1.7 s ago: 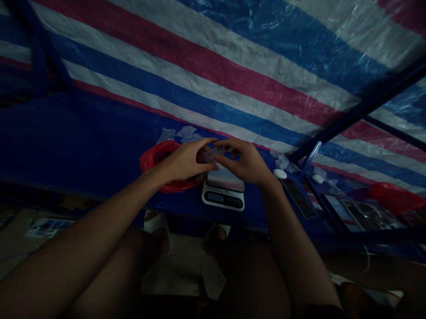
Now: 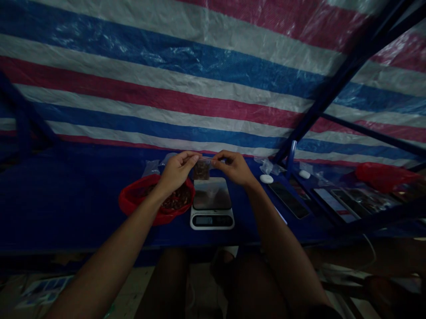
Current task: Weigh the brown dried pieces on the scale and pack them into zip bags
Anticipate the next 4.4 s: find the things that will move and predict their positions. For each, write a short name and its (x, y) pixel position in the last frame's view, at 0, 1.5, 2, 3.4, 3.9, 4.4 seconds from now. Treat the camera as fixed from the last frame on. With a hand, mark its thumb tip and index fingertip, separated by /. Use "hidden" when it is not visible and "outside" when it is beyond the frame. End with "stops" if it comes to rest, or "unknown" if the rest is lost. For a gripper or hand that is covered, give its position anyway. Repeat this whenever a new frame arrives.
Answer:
left hand: (202, 155)/(202, 156) (202, 155)/(202, 158) (203, 158)/(203, 160) (144, 196)/(116, 182) (120, 190)/(122, 176) (132, 211)/(144, 209)
right hand: (210, 161)/(212, 164) (206, 154)/(206, 157) (205, 157)/(205, 161) (179, 179)/(177, 165) (193, 162)/(188, 161) (163, 201)/(158, 207)

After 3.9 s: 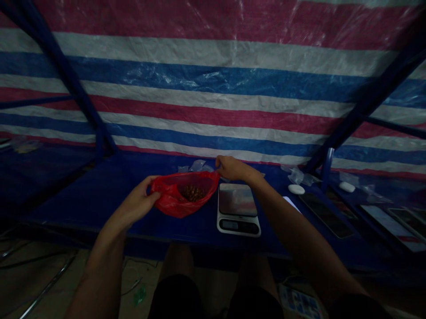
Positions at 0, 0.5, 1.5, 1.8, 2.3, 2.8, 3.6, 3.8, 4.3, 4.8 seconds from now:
red plastic bag of brown dried pieces: (185, 194) (186, 206) (186, 205) (186, 203) (194, 197) stops
portion of brown dried pieces: hidden hidden hidden hidden hidden hidden hidden (236, 200) (214, 178) (239, 192)
left hand: (164, 191)/(164, 179) (173, 208)/(181, 208) (186, 206)/(189, 201) (189, 202)/(192, 194) (197, 198)/(200, 192) (198, 198)/(201, 193) (194, 195)/(200, 195) (195, 194)/(200, 194) (215, 185)/(221, 186) (236, 192)/(243, 199)
right hand: (219, 169)/(215, 168) (195, 203)/(191, 207) (193, 204)/(190, 199) (199, 193)/(197, 197) (208, 187)/(204, 192) (230, 181)/(225, 184) (237, 194)/(233, 192) (235, 185)/(233, 188) (247, 166)/(245, 173) (247, 167)/(244, 174)

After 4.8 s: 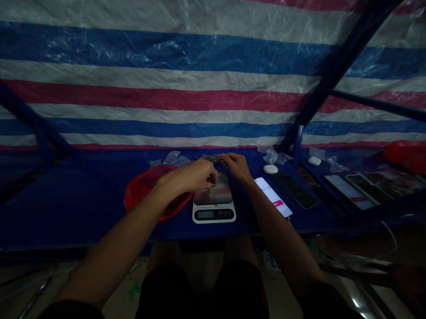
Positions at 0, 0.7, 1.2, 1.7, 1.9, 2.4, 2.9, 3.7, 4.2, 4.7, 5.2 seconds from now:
left hand: (209, 182)/(217, 188) (207, 176)/(214, 178) (182, 193)/(185, 187) (180, 185)/(184, 187) (189, 177)/(194, 178) (210, 183)/(216, 185) (212, 183)/(223, 178) (196, 174)/(203, 177) (176, 193)/(179, 192) (174, 190)/(179, 190) (194, 174)/(202, 175)
right hand: (221, 154)/(220, 161) (220, 158)/(218, 164) (218, 160)/(218, 167) (218, 159)/(218, 167) (219, 158)/(218, 165) (223, 154)/(221, 163) (222, 154)/(221, 162) (222, 172)/(227, 177) (223, 188)/(220, 190) (214, 155)/(213, 161) (213, 152)/(216, 162)

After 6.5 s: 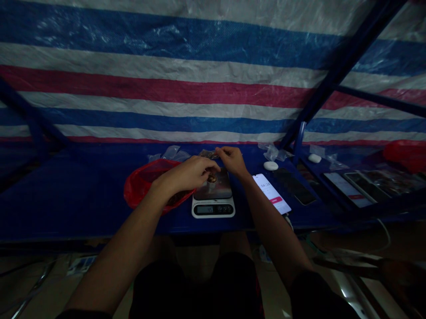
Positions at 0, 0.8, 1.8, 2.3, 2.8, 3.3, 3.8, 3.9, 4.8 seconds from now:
left hand: (210, 172)/(222, 173) (210, 173)/(218, 171) (173, 188)/(178, 188) (172, 185)/(177, 186) (188, 174)/(193, 174) (214, 167)/(214, 162) (211, 176)/(217, 177) (211, 176)/(218, 176) (214, 172)/(224, 167)
right hand: (214, 148)/(215, 157) (222, 189)/(223, 190) (213, 158)/(212, 162) (212, 157)/(212, 161) (210, 158)/(211, 161) (213, 170)/(214, 164) (215, 177)/(213, 174) (215, 177)/(212, 175) (217, 170)/(213, 167)

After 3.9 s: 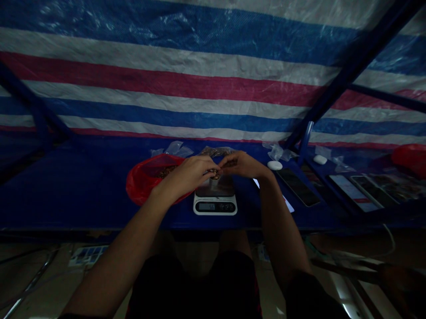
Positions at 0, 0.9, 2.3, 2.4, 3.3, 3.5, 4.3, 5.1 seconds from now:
small clear plastic cup: (214, 182) (214, 182) (214, 182) (214, 182) (214, 182) (214, 182) (215, 178) (217, 168)
small clear zip bag: (184, 152) (184, 152) hidden hidden (186, 153) (185, 151) (202, 173) (205, 170)
left hand: (214, 173)/(222, 174) (217, 169)/(228, 165) (197, 148)/(206, 146) (191, 148)/(198, 144) (192, 155)/(188, 144) (190, 155)/(189, 144) (204, 180)/(214, 158) (212, 178)/(219, 155)
right hand: (218, 174)/(215, 173) (220, 167)/(216, 165) (219, 161)/(216, 161) (220, 160)/(216, 160) (219, 159)/(215, 159) (219, 159)/(216, 159) (219, 184)/(214, 175) (213, 179)/(213, 169)

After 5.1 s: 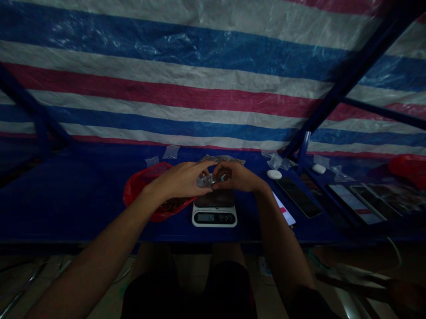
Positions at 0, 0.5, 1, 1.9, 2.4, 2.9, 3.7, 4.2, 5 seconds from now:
small clear plastic cup: (217, 178) (213, 166) (214, 163) (215, 183) (212, 191) (212, 191) hidden hidden hidden
small clear zip bag: (204, 180) (204, 171) (202, 170) (191, 154) (203, 163) (196, 163) (196, 163) (196, 163) hidden
portion of brown dried pieces: (216, 177) (206, 171) (201, 173) hidden hidden hidden hidden hidden hidden
left hand: (211, 188)/(219, 164) (214, 180)/(211, 152) (212, 179)/(208, 151) (197, 158)/(193, 147) (203, 155)/(200, 151) unknown
right hand: (213, 189)/(212, 178) (211, 169)/(212, 158) (214, 169)/(214, 155) (213, 191)/(210, 178) (217, 161)/(216, 160) (197, 173)/(199, 166) (172, 186)/(168, 188) (178, 182)/(175, 184) (180, 177)/(177, 182)

